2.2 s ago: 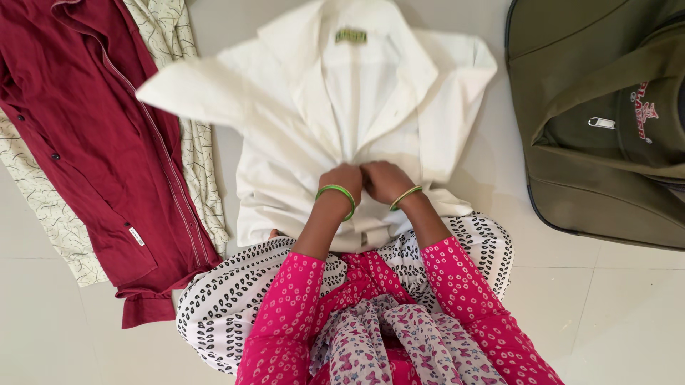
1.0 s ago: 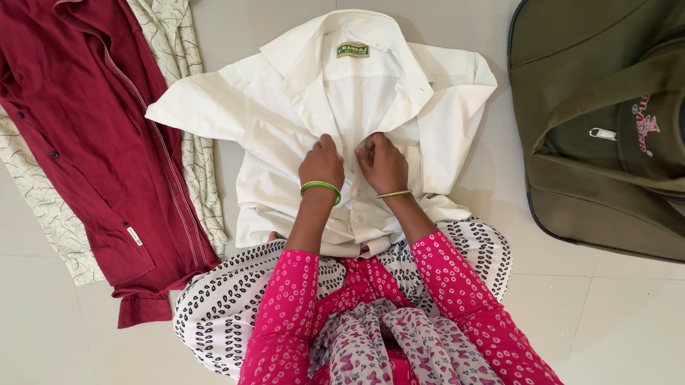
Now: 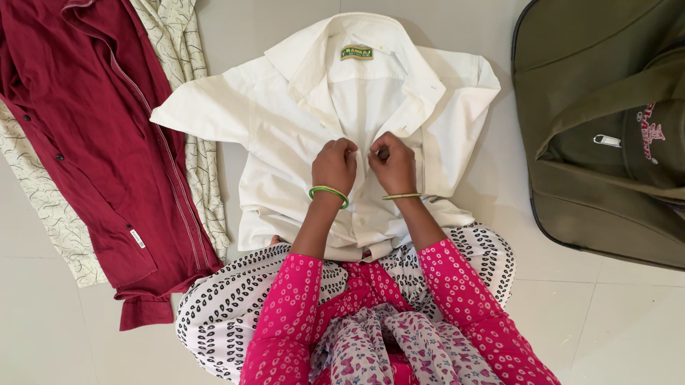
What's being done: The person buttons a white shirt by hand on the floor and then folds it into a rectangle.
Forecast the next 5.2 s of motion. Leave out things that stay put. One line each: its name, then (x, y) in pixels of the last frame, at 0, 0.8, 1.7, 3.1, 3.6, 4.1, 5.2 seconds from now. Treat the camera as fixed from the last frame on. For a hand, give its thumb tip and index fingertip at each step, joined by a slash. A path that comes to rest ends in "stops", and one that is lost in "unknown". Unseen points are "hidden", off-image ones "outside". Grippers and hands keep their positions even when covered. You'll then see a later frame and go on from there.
right hand: (371, 154)/(377, 151) (373, 152)/(384, 134) (372, 149)/(385, 139) (371, 150)/(386, 142) (371, 150)/(387, 144) (372, 152)/(386, 146) (369, 158)/(380, 147)

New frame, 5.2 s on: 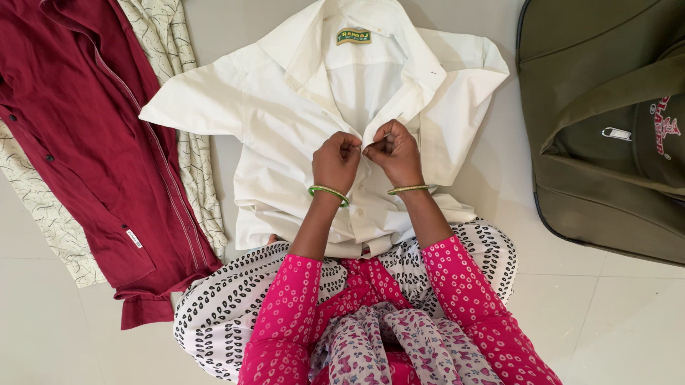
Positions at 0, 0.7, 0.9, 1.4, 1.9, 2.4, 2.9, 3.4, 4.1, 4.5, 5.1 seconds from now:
left hand: (357, 148)/(356, 143) (358, 140)/(351, 138) (355, 140)/(345, 132) (356, 138)/(339, 125) (325, 132)/(304, 120) (326, 122)/(321, 113) (308, 127)/(302, 129) (343, 128)/(336, 125) (354, 122)/(353, 117) stops
right hand: (366, 151)/(378, 140) (360, 148)/(372, 137) (359, 151)/(371, 137) (366, 142)/(382, 129) (391, 122)/(411, 106) (372, 134)/(387, 116) (386, 114)/(389, 112) (377, 124)/(387, 112) (373, 130)/(380, 119) (370, 129)/(377, 118) (369, 131)/(374, 121)

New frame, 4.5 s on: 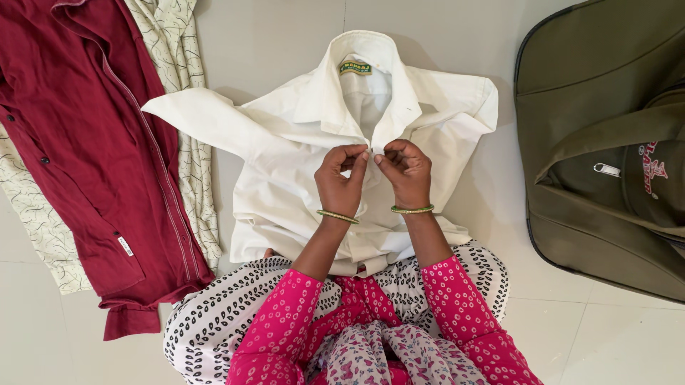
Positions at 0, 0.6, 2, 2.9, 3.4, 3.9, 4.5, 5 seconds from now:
white shirt: (356, 168) (358, 167) (359, 169) (357, 168) (359, 169) (358, 166) (359, 172) (340, 167)
left hand: (364, 154)/(363, 148) (365, 154)/(361, 152) (373, 155)/(366, 155) (365, 153)/(360, 156) (367, 156)/(359, 158) (363, 154)/(357, 152) (343, 160)/(344, 153) (306, 191)/(282, 161)
right hand: (376, 158)/(384, 148) (375, 160)/(381, 151) (375, 162)/(385, 155) (371, 165)/(381, 156) (372, 161)/(382, 148) (375, 157)/(385, 142) (374, 222)/(378, 197) (354, 276)/(344, 243)

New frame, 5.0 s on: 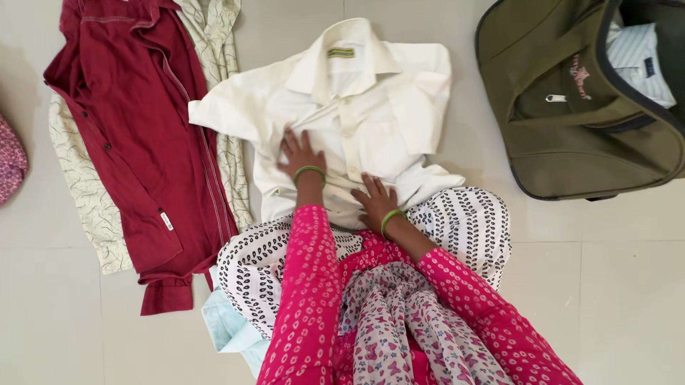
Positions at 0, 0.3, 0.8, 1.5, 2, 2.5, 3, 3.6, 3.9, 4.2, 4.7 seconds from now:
white shirt: (348, 128) (338, 134) (349, 123) (354, 122) (353, 116) (351, 118) (356, 112) (375, 111) (360, 107) (354, 105) (360, 103)
olive green duffel bag: (586, 91) (586, 91) (586, 91) (586, 91) (605, 81) stops
left hand: (323, 153)/(305, 130) (323, 180)/(296, 160) (351, 180)/(332, 166) (361, 186)/(347, 175) (356, 197)/(340, 158) (363, 187)/(337, 154) (352, 182)/(335, 155) (368, 198)/(364, 170) (337, 201)/(314, 174) (330, 192)/(317, 166) (305, 170)/(285, 149)
right hand: (363, 219)/(354, 190) (393, 193)/(366, 177) (375, 204)/(377, 170) (438, 149)/(430, 131) (492, 148)/(495, 118) (474, 145)/(486, 126) (384, 195)/(391, 166) (421, 185)/(422, 158) (432, 187)/(435, 160) (415, 199)/(418, 167) (457, 178)/(484, 155)

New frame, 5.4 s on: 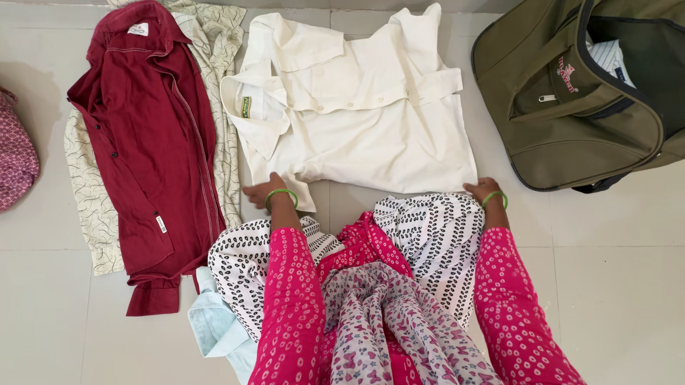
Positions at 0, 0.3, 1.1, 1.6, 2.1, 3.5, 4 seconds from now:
white shirt: (351, 107) (352, 108) (363, 107) (377, 107) (356, 126) (350, 97) (345, 96)
left hand: (274, 175)/(244, 189) (277, 176)/(260, 196) (243, 141)/(237, 150) (156, 65)/(135, 42) outside (260, 162)/(231, 156) (261, 164)/(242, 162)
right hand: (457, 182)/(473, 183) (454, 186)/(467, 185) (528, 141)/(535, 137) (646, 98)/(677, 85) outside (455, 151)/(473, 147) (456, 155)/(466, 152)

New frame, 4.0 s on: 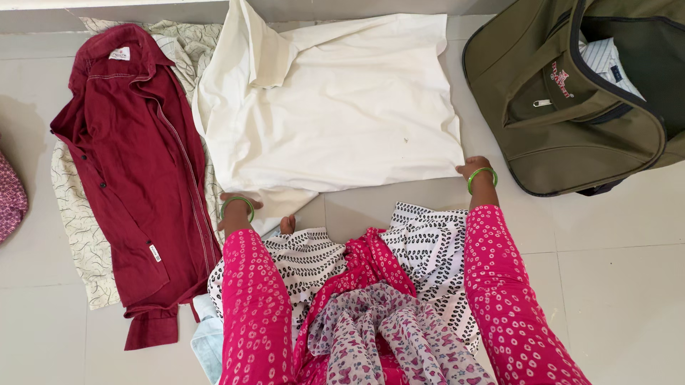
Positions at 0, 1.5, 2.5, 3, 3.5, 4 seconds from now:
white shirt: (332, 113) (336, 85) (353, 81) (340, 132) (343, 123) (345, 130)
left hand: (250, 190)/(230, 189) outside (190, 172)/(180, 155) (241, 257)/(247, 250) (306, 154)/(304, 137) (266, 148)/(249, 131)
right hand: (452, 167)/(462, 163) outside (515, 137)/(512, 134) (486, 193)/(486, 190) (338, 172)/(338, 145) (458, 153)/(481, 136)

